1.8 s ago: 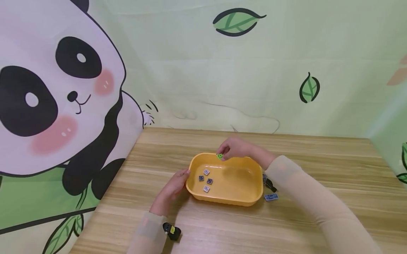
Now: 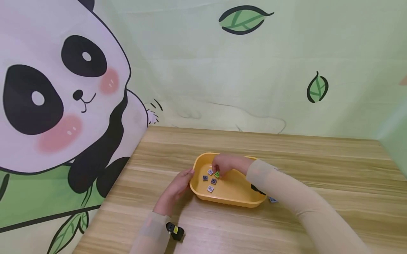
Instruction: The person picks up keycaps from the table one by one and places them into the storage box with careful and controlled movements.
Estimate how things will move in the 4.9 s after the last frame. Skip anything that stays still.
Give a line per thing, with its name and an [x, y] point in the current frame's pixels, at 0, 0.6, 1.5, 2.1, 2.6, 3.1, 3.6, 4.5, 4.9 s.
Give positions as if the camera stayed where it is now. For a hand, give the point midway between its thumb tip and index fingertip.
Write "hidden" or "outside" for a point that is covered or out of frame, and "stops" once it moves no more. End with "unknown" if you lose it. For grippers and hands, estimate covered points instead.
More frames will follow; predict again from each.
right hand: [216, 172] [215, 172] [215, 162] [222, 148] [234, 148] [245, 151] [257, 161] [276, 178] [280, 183]

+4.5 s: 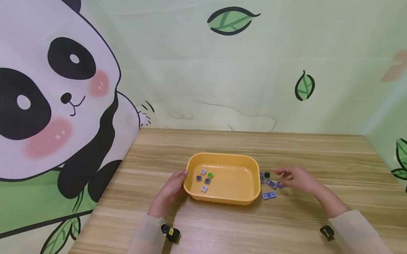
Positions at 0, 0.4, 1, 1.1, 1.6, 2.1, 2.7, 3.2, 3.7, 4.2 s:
small dark blue keycap: [280, 184] [280, 184] [281, 184] [280, 184] [281, 184] [281, 184] [283, 175] [284, 165] [279, 159] [269, 150]
right hand: [268, 175] [272, 179] [272, 181] [271, 181] [272, 181] [273, 180] [275, 172] [275, 163] [271, 157] [261, 150]

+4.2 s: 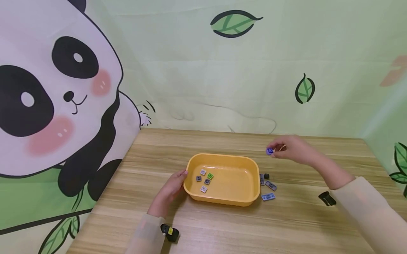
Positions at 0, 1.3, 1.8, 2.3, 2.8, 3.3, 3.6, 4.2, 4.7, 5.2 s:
small dark blue keycap: [270, 151] [233, 143] [222, 147] [216, 153] [211, 158] [211, 163] [210, 164] [208, 167] stops
right hand: [261, 151] [229, 144] [218, 147] [212, 152] [209, 158] [209, 162] [208, 162] [205, 165] stops

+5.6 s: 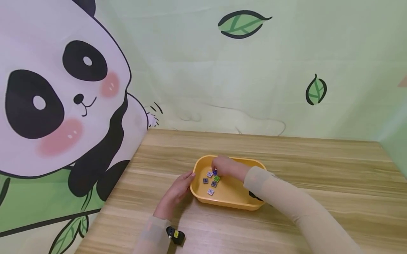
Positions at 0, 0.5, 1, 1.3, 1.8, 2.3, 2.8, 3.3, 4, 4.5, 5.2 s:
right hand: [213, 169] [213, 161] [230, 144] [249, 145] [267, 159] [271, 184] [272, 193] stops

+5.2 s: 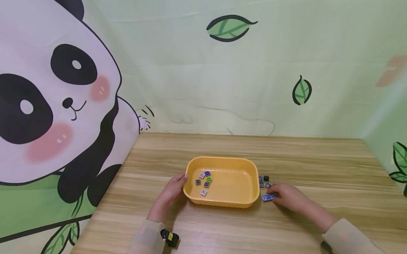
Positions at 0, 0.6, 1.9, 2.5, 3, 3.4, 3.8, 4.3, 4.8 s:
long light blue keycap: [268, 198] [273, 193] [280, 173] [279, 165] [272, 157] [261, 153] [253, 150] [242, 146] [230, 148]
right hand: [262, 192] [267, 189] [273, 172] [272, 163] [265, 157] [257, 153] [248, 150] [238, 146] [228, 148]

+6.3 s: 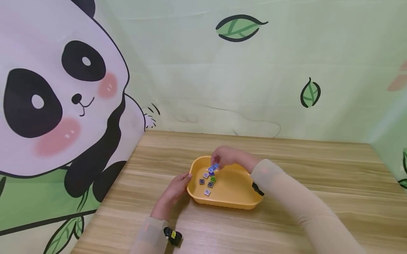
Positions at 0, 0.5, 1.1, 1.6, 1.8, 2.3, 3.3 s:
long light blue keycap: [214, 168] [215, 173] [210, 178] stops
right hand: [213, 164] [215, 170] [212, 174] [209, 173] [209, 171] [213, 156] [247, 152]

